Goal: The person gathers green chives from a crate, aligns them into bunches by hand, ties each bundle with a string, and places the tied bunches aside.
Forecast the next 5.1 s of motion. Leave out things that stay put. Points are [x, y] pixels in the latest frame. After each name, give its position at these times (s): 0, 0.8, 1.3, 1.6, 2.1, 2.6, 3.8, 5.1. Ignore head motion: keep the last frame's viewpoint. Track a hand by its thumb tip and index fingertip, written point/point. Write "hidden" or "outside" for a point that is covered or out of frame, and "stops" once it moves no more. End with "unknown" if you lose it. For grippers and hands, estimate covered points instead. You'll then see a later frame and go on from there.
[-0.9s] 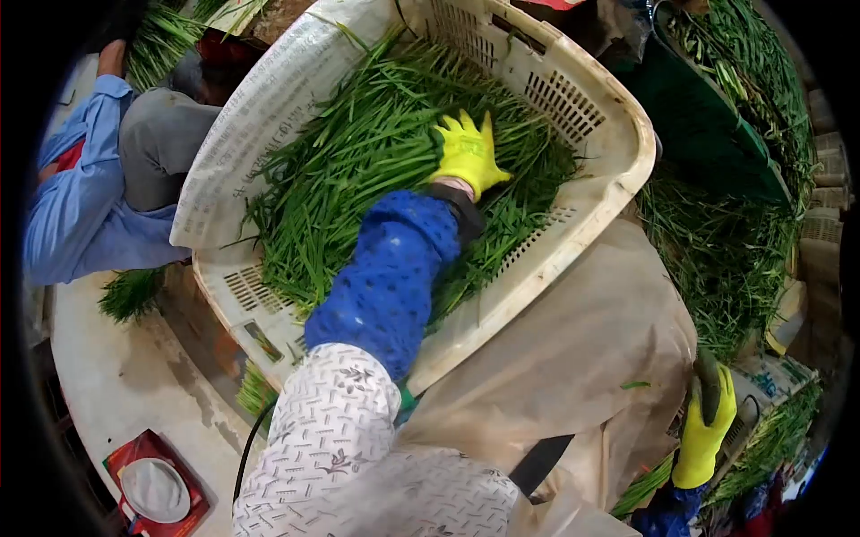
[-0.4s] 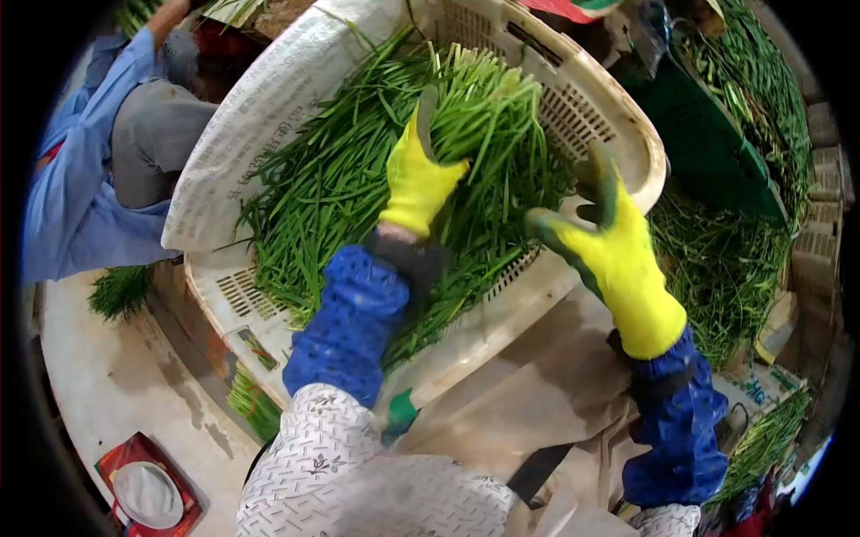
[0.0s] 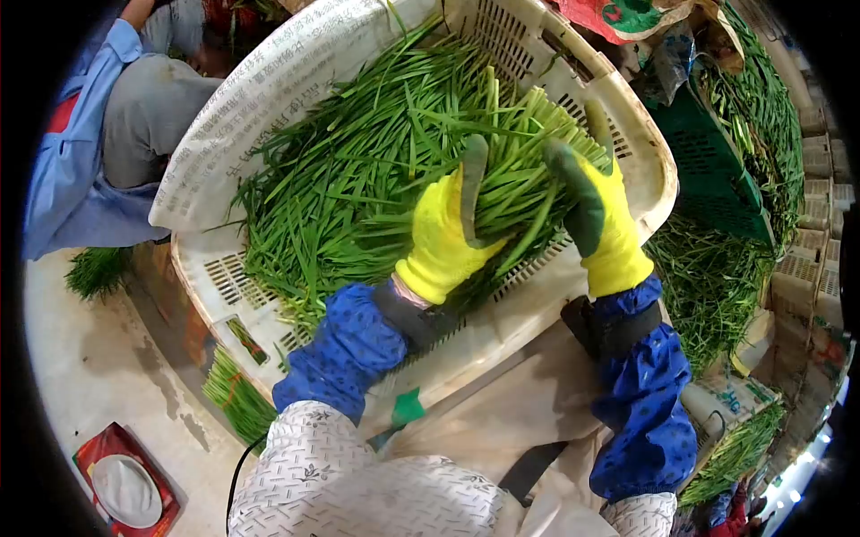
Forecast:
bunch of green chives: [504, 195] [497, 263] [747, 257] [816, 410] [669, 450] [650, 393] [694, 339] [678, 464]
left hand: [514, 224]/[471, 134] [500, 293]/[500, 221] [338, 159]/[302, 98] [612, 165]/[588, 44] [610, 484]/[623, 449] [636, 447]/[657, 441] [733, 366]/[714, 328] [651, 495]/[637, 470]
right hand: [553, 155]/[580, 109] [489, 240]/[498, 202] unknown

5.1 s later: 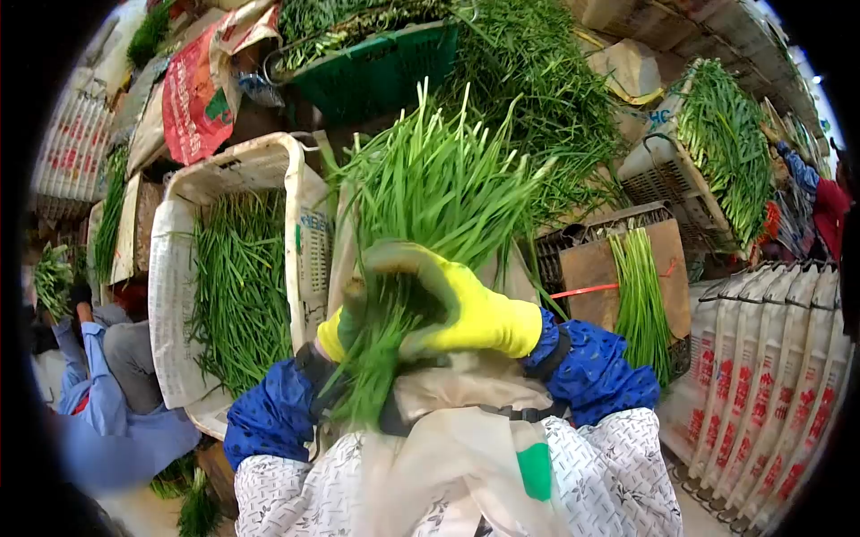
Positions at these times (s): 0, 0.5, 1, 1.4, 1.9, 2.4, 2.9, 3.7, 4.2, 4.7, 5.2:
bunch of green chives: [419, 228] [427, 214] [381, 225] [369, 249] [369, 249] [366, 242] [381, 236] [374, 238] [382, 241] [375, 229] [370, 222]
left hand: [350, 282]/[423, 278] [403, 291]/[418, 305] [338, 319]/[353, 315] [324, 340]/[335, 326] [320, 348]/[332, 324] [311, 340]/[318, 319] [324, 333]/[334, 314] [330, 326]/[338, 308] [330, 329]/[336, 317] [333, 329]/[342, 308] [328, 330]/[348, 319]
right hand: [404, 344]/[375, 266] [514, 253]/[551, 190] [480, 183]/[480, 160] [490, 195]/[478, 188] [463, 155]/[454, 148] [512, 166]/[517, 149] [491, 199]/[479, 178] [454, 175]/[459, 151] [511, 173]/[497, 167] [484, 159]/[479, 158] [438, 181]/[441, 155]

